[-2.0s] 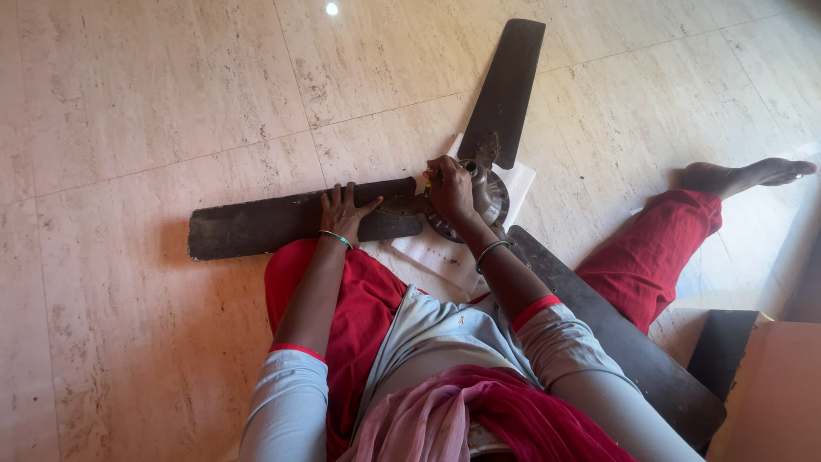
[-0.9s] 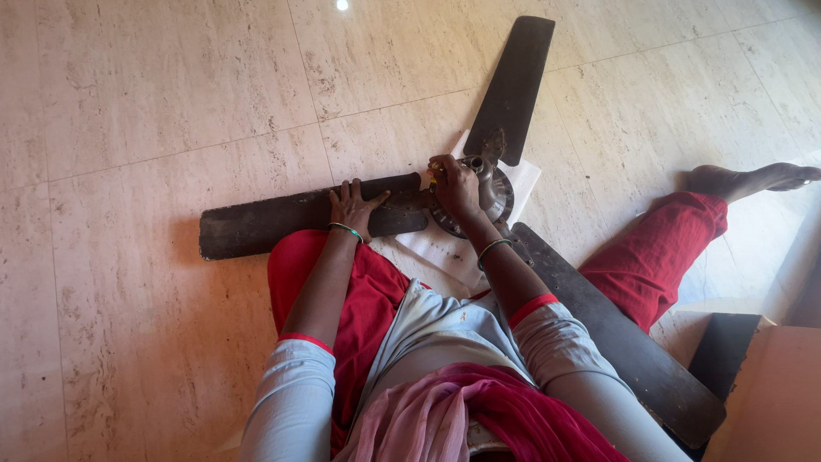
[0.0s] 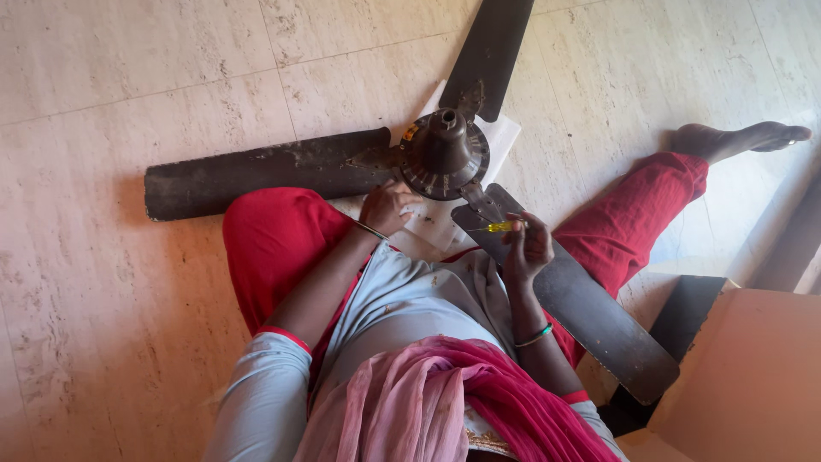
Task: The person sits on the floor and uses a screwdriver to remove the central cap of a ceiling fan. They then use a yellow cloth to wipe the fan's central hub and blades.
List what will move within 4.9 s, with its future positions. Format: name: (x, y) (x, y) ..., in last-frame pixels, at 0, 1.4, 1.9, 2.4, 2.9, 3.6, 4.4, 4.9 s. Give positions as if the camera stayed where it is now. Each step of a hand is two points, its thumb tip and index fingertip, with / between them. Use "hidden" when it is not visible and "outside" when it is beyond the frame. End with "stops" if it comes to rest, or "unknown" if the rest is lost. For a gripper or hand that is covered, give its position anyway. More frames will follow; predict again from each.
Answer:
small yellow-handled screwdriver: (496, 227) (483, 232) (482, 236) (480, 284) (464, 285) (442, 184) (422, 155) (422, 157)
left hand: (410, 213)/(418, 199) (404, 185)/(405, 181) (405, 167)/(404, 164) (408, 169)/(403, 169) (405, 166)/(404, 166) (409, 175)/(409, 154) (413, 175)/(409, 166) (413, 178)/(410, 168)
right hand: (519, 222)/(524, 213) (497, 219)/(500, 210) (499, 223)/(502, 213) (488, 258)/(475, 254) (468, 256)/(454, 253) (439, 194)/(440, 176) (427, 153)/(432, 137) (426, 154)/(433, 139)

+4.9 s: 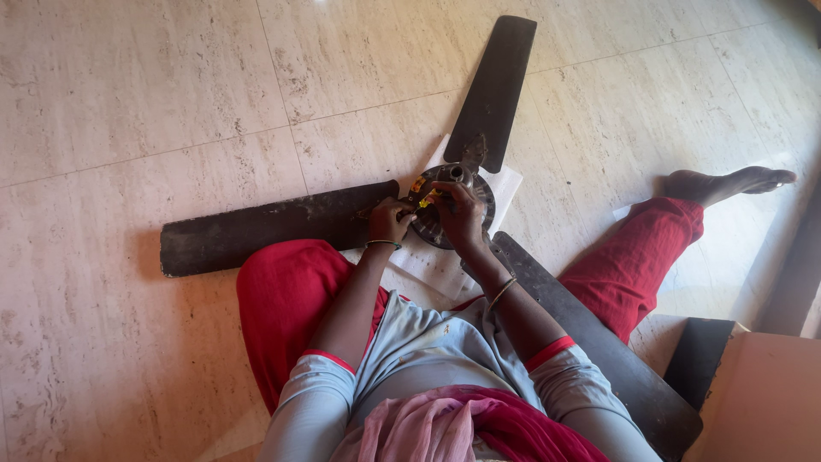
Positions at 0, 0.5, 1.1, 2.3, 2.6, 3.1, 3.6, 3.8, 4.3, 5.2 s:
right hand: (429, 197)/(436, 183) (431, 195)/(438, 183) (427, 199)/(440, 190) (419, 198)/(417, 192) (416, 206)/(415, 198) (414, 204)/(413, 194) (433, 191)/(430, 183) (437, 191)/(432, 185) (439, 192)/(432, 187) (451, 194)/(446, 190)

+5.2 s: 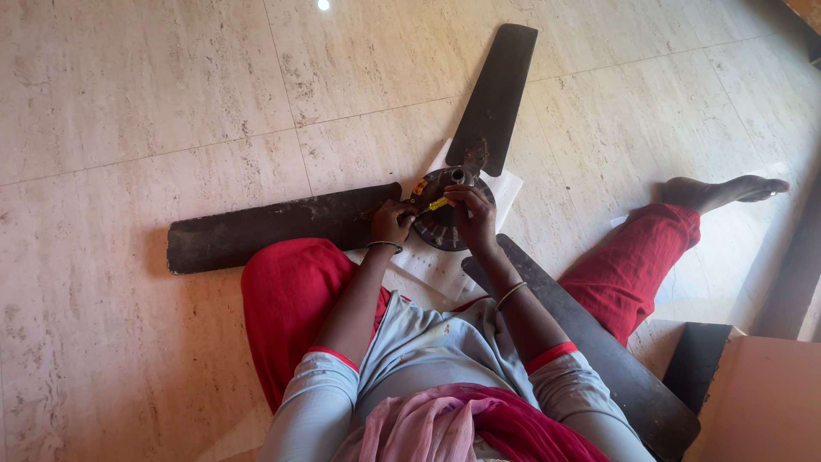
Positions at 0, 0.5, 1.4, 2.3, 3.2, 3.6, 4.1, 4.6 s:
small yellow-handled screwdriver: (436, 204) (438, 205) (428, 205) (425, 201) (423, 202) stops
right hand: (453, 197)/(449, 194) (455, 201)/(451, 197) (435, 204)/(431, 195) (431, 196)/(424, 189) (430, 196)/(421, 189) (430, 199)/(423, 187) (427, 201)/(423, 187) (424, 206)/(415, 187)

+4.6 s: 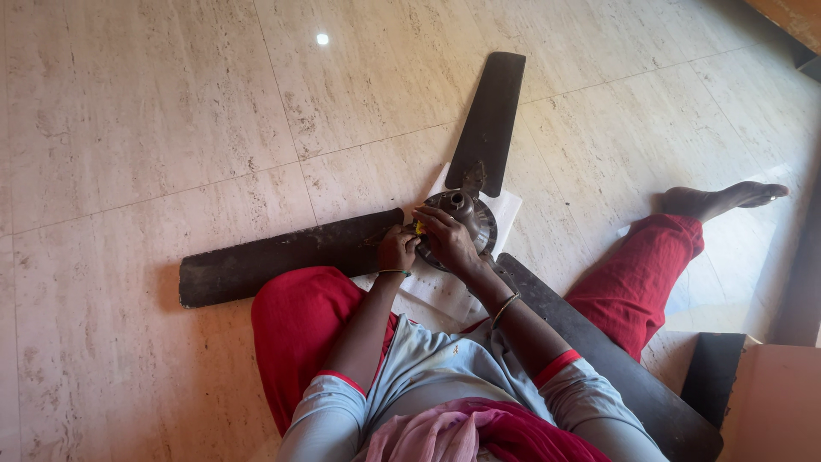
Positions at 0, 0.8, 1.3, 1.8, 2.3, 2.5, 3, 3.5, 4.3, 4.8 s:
small yellow-handled screwdriver: (419, 227) (461, 223) (514, 285) (504, 278) (436, 225) (427, 225) (429, 225) stops
right hand: (425, 229)/(415, 211) (471, 227)/(477, 212) (530, 285)/(538, 274) (519, 281)/(528, 268) (444, 227)/(443, 213) (433, 226)/(430, 214) (436, 223)/(431, 212) (435, 224)/(433, 213) (436, 218)/(430, 209) (439, 214)/(436, 202)

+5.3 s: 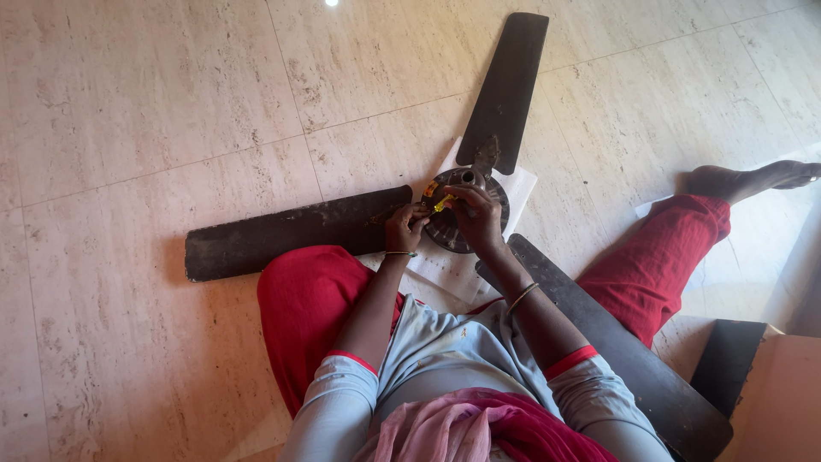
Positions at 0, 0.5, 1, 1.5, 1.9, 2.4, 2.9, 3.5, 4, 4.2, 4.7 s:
right hand: (447, 201)/(447, 189) (440, 202)/(444, 190) (435, 199)/(442, 185) (444, 201)/(441, 188) (443, 205)/(439, 192) (433, 204)/(427, 194) (435, 202)/(431, 189) (435, 205)/(431, 193) (431, 205)/(428, 193) stops

